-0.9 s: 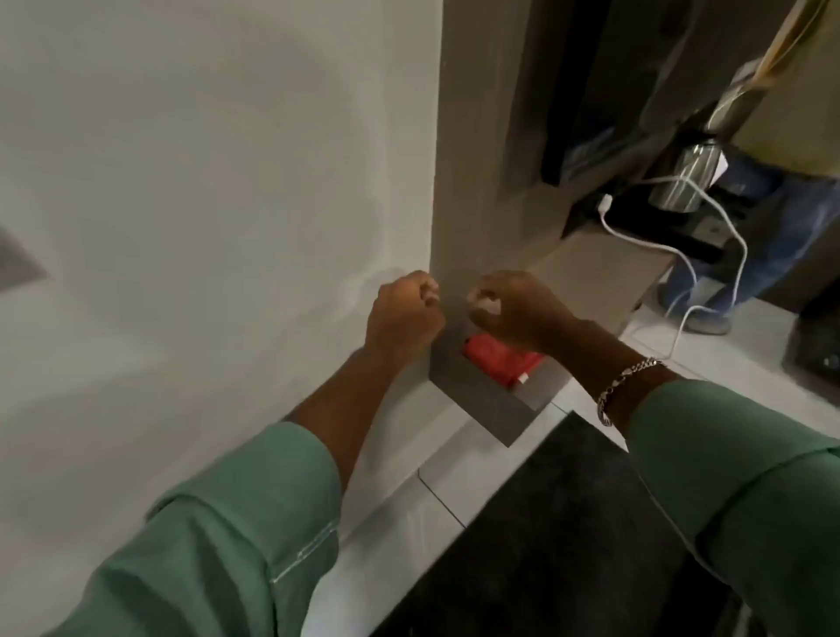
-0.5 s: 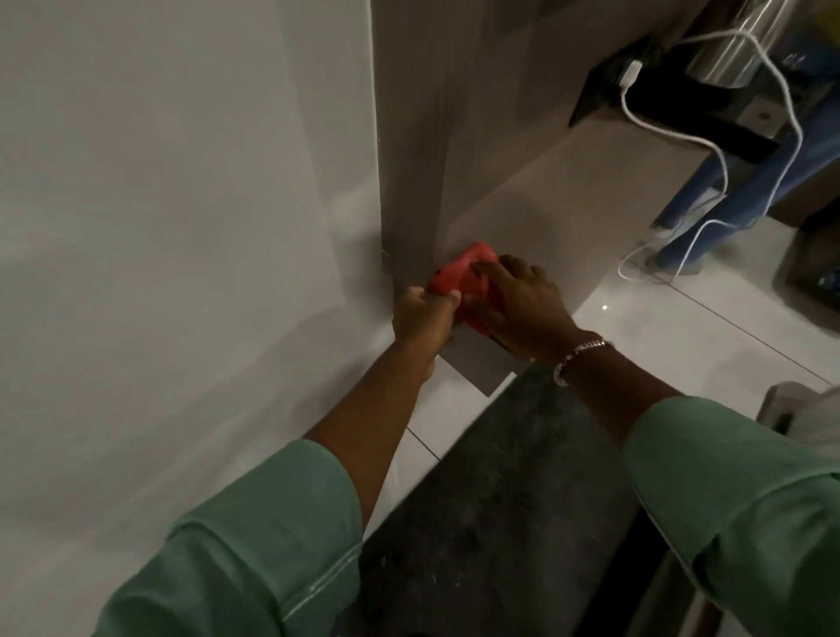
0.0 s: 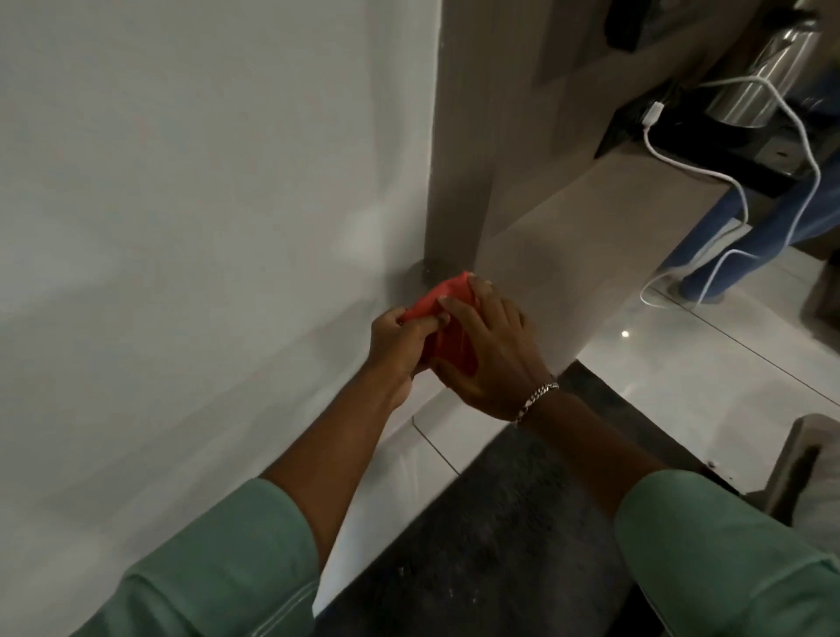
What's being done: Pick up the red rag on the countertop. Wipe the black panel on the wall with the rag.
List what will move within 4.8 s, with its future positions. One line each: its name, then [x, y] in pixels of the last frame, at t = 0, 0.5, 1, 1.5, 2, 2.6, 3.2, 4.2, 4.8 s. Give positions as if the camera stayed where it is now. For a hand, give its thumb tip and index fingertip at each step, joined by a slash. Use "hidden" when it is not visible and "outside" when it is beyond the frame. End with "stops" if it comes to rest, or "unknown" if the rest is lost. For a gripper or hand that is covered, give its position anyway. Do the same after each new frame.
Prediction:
red rag: [446, 322] outside hidden hidden hidden hidden hidden hidden hidden
left hand: [437, 314]/[426, 309] outside unknown
right hand: [419, 361]/[435, 295] outside unknown

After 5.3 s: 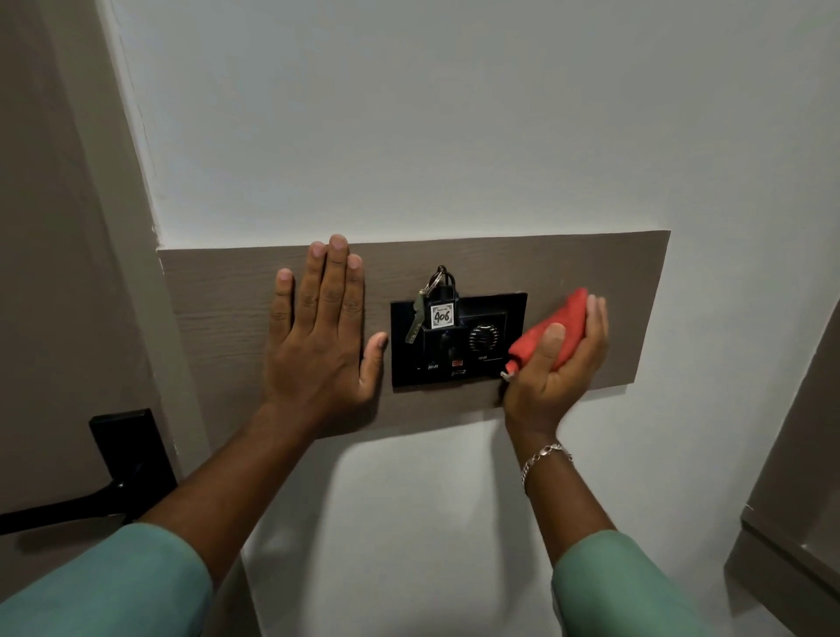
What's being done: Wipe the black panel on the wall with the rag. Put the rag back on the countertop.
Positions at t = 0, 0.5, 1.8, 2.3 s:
red rag: [551, 332] [449, 328] [525, 352] [765, 454]
left hand: [376, 324]/[345, 251] [373, 325]/[346, 251] [500, 352]/[480, 341] [759, 434]/[752, 426]
right hand: [560, 328]/[583, 304] [427, 331]/[453, 282] [494, 386]/[547, 298] [793, 463]/[792, 454]

